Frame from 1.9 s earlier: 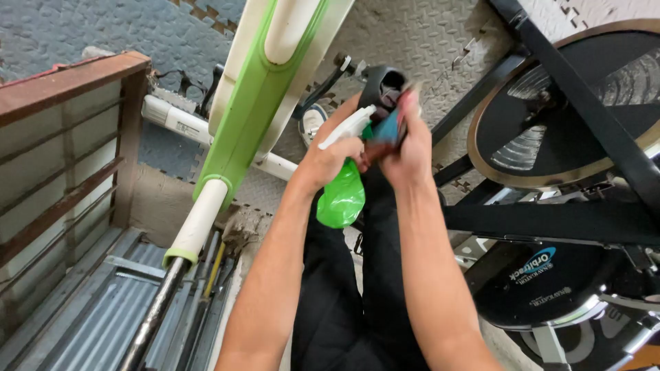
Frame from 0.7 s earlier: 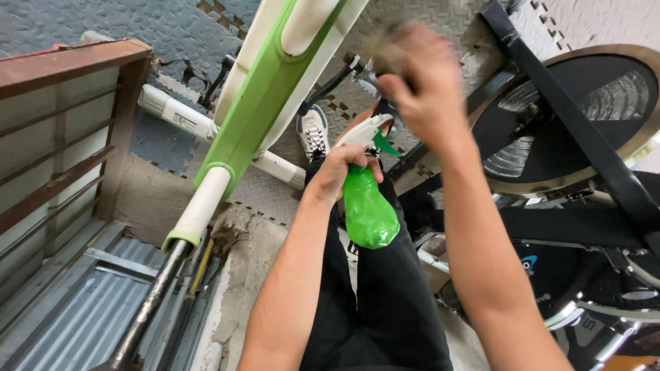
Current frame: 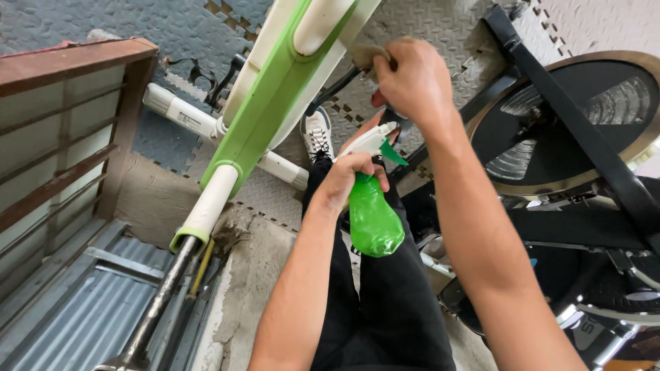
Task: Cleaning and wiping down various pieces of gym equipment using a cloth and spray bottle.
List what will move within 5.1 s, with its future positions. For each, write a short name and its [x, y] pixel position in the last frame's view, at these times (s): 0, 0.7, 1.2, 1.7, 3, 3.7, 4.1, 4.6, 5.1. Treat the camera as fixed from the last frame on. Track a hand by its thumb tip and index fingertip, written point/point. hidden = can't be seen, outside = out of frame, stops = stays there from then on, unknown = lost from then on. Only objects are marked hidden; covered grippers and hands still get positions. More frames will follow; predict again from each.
green spray bottle with white nozzle: [371, 204] [351, 195] [347, 185] [341, 187] [341, 186] [341, 185] [371, 167] [353, 143] [344, 150]
multicolored cleaning cloth: [373, 64] [381, 58] [406, 105] [374, 97] [375, 74] [385, 76] [438, 91] [425, 68] [378, 66]
metal bike pedal with black toe cage: [394, 111] [401, 102] [382, 91] [375, 82] [373, 97] [373, 90] [395, 87] [398, 46] [376, 64]
left hand: [371, 168]/[390, 124] [358, 162]/[377, 117] [356, 139]/[356, 96] [363, 145]/[366, 100] [367, 142]/[359, 89] [365, 143]/[353, 90] [377, 133]/[378, 86] [374, 99]/[374, 45] [373, 106]/[369, 57]
right hand: [379, 64]/[386, 68] [384, 52]/[390, 67] [410, 120]/[402, 101] [377, 100]/[370, 93] [383, 67]/[379, 62] [391, 76]/[393, 57] [441, 93]/[451, 74] [434, 76]/[456, 36] [377, 91]/[391, 49]

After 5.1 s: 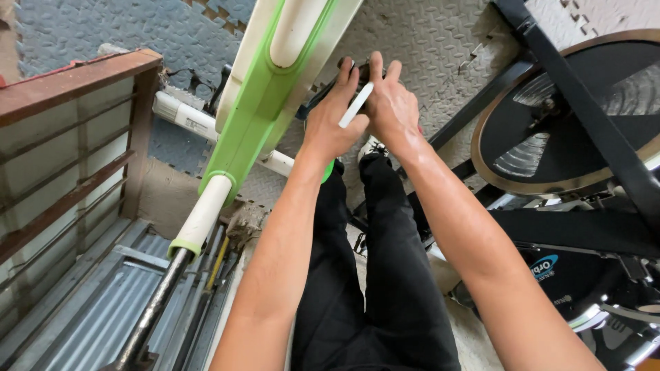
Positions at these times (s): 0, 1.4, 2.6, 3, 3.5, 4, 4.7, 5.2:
green spray bottle with white nozzle: [332, 163] [312, 129] [353, 73] [353, 79] [330, 128] [328, 140] [331, 127] [340, 118]
multicolored cleaning cloth: [365, 74] [366, 53] [388, 99] [367, 104] [366, 42] [352, 85] [348, 39] [330, 102]
metal bike pedal with black toe cage: [361, 74] [363, 53] hidden [355, 49] [362, 54] [369, 59] stops
left hand: [358, 118]/[352, 68] [364, 81]/[361, 47] [354, 77]/[352, 41] [357, 81]/[349, 45] [335, 120]/[333, 88] [329, 104]/[333, 76] [342, 77]/[344, 59] [346, 72]/[352, 56]
right hand: [366, 99]/[377, 57] [356, 63]/[377, 42] [343, 61]/[355, 50] [351, 76]/[359, 41] [365, 33]/[354, 26] [353, 85]/[371, 68] [344, 47]/[362, 23] [318, 104]/[326, 80]

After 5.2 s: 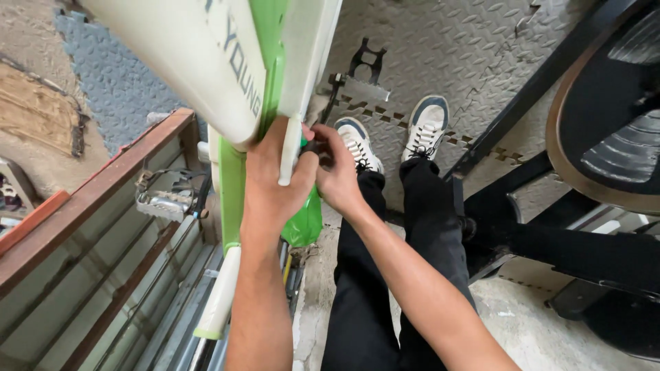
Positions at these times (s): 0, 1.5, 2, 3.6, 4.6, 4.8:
green spray bottle with white nozzle: [303, 211] [342, 110] outside outside [341, 140] [327, 168]
multicolored cleaning cloth: [322, 153] [351, 60] outside outside outside outside
left hand: [302, 151]/[303, 132] [355, 86]/[346, 70] outside outside [338, 51]/outside [326, 86]/[300, 16]
right hand: [308, 159]/[312, 129] [363, 52]/[361, 32] outside outside outside outside

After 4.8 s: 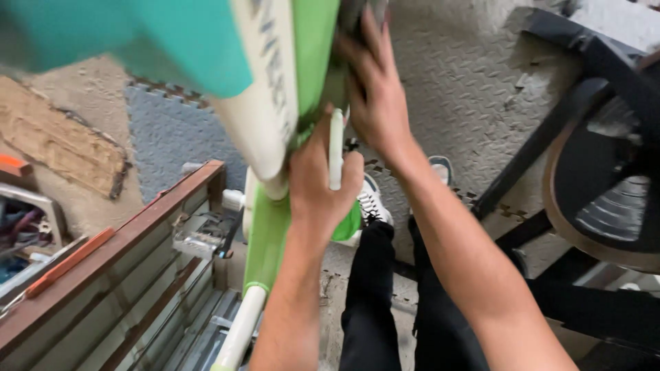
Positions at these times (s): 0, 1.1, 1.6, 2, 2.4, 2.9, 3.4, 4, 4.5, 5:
green spray bottle with white nozzle: [348, 214] [308, 289] [317, 275] [303, 278] [308, 299] [309, 320] [298, 284] [312, 275] [329, 252] [327, 251]
multicolored cleaning cloth: [359, 19] [344, 142] [338, 154] [332, 171] [351, 186] [326, 191] [329, 217] [327, 195] [343, 153] [334, 184]
left hand: [350, 153]/[334, 107] [308, 231]/[307, 209] [321, 212]/[311, 172] [317, 215]/[318, 191] [311, 245]/[299, 205] [311, 275]/[294, 235] [305, 275]/[289, 239] [315, 269]/[297, 234] [333, 250]/[323, 215] [332, 249]/[329, 216]
right hand: [353, 68]/[347, 35] [348, 147]/[332, 143] [327, 170]/[325, 171] [326, 173]/[323, 174] [356, 184]/[358, 171] [324, 195]/[327, 187] [337, 208]/[342, 198] [327, 195]/[340, 177] [348, 143]/[343, 154] [342, 181]/[341, 174]

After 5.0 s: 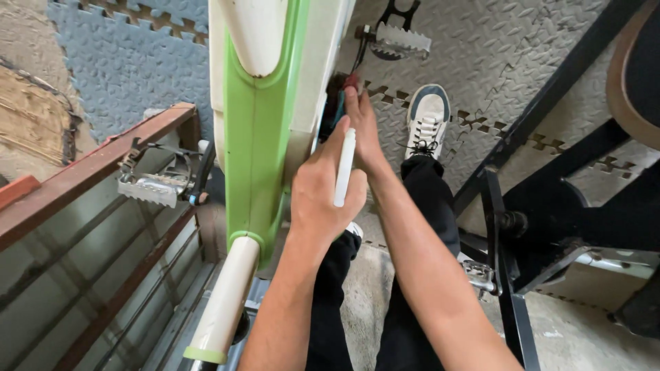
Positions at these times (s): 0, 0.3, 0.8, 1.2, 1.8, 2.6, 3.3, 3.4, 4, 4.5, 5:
green spray bottle with white nozzle: [343, 173] [345, 175] [338, 176] [339, 174] [345, 170] [348, 173] [355, 211] [363, 231] outside hidden hidden
multicolored cleaning cloth: [340, 98] [346, 54] [347, 56] [340, 101] [347, 64] [379, 40] [419, 68] [420, 81] outside hidden hidden
metal bike pedal with black toe cage: [400, 37] [400, 37] [400, 37] [400, 37] [400, 37] [395, 23] [393, 33] stops
left hand: [351, 170]/[344, 118] [351, 173]/[343, 120] [347, 174]/[343, 122] [346, 171]/[344, 121] [349, 165]/[348, 121] [366, 107]/[366, 70] [375, 129]/[374, 94] [383, 147]/[382, 108] outside unknown
right hand: [352, 89]/[347, 86] [354, 35]/[359, 55] [347, 76]/[359, 85] [348, 118]/[358, 101] [347, 80]/[350, 57] [387, 44]/[383, 5] [435, 79]/[430, 46] [433, 98]/[431, 65] outside/[623, 332] unknown

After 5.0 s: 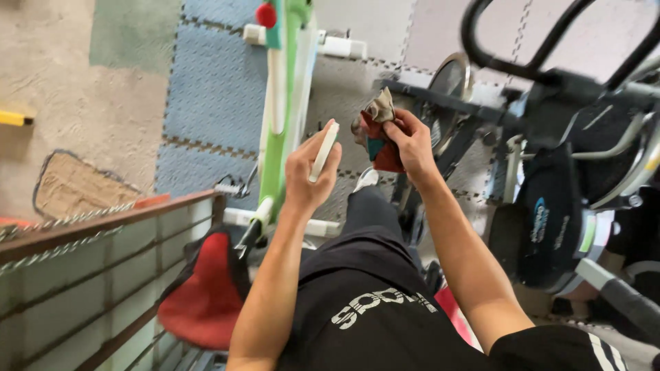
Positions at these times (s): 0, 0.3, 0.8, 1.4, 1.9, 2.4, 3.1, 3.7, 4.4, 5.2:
green spray bottle with white nozzle: [323, 153] [391, 92] [458, 45] outside outside outside outside outside outside outside
multicolored cleaning cloth: [378, 130] [435, 87] [524, 62] outside outside outside outside outside outside outside
left hand: [336, 146]/[333, 123] [406, 83]/[411, 65] [470, 40]/[466, 38] outside outside outside outside outside outside outside
right hand: [386, 124]/[381, 112] [446, 81]/[439, 70] [543, 53]/[536, 44] [507, 14]/outside outside outside outside outside outside outside

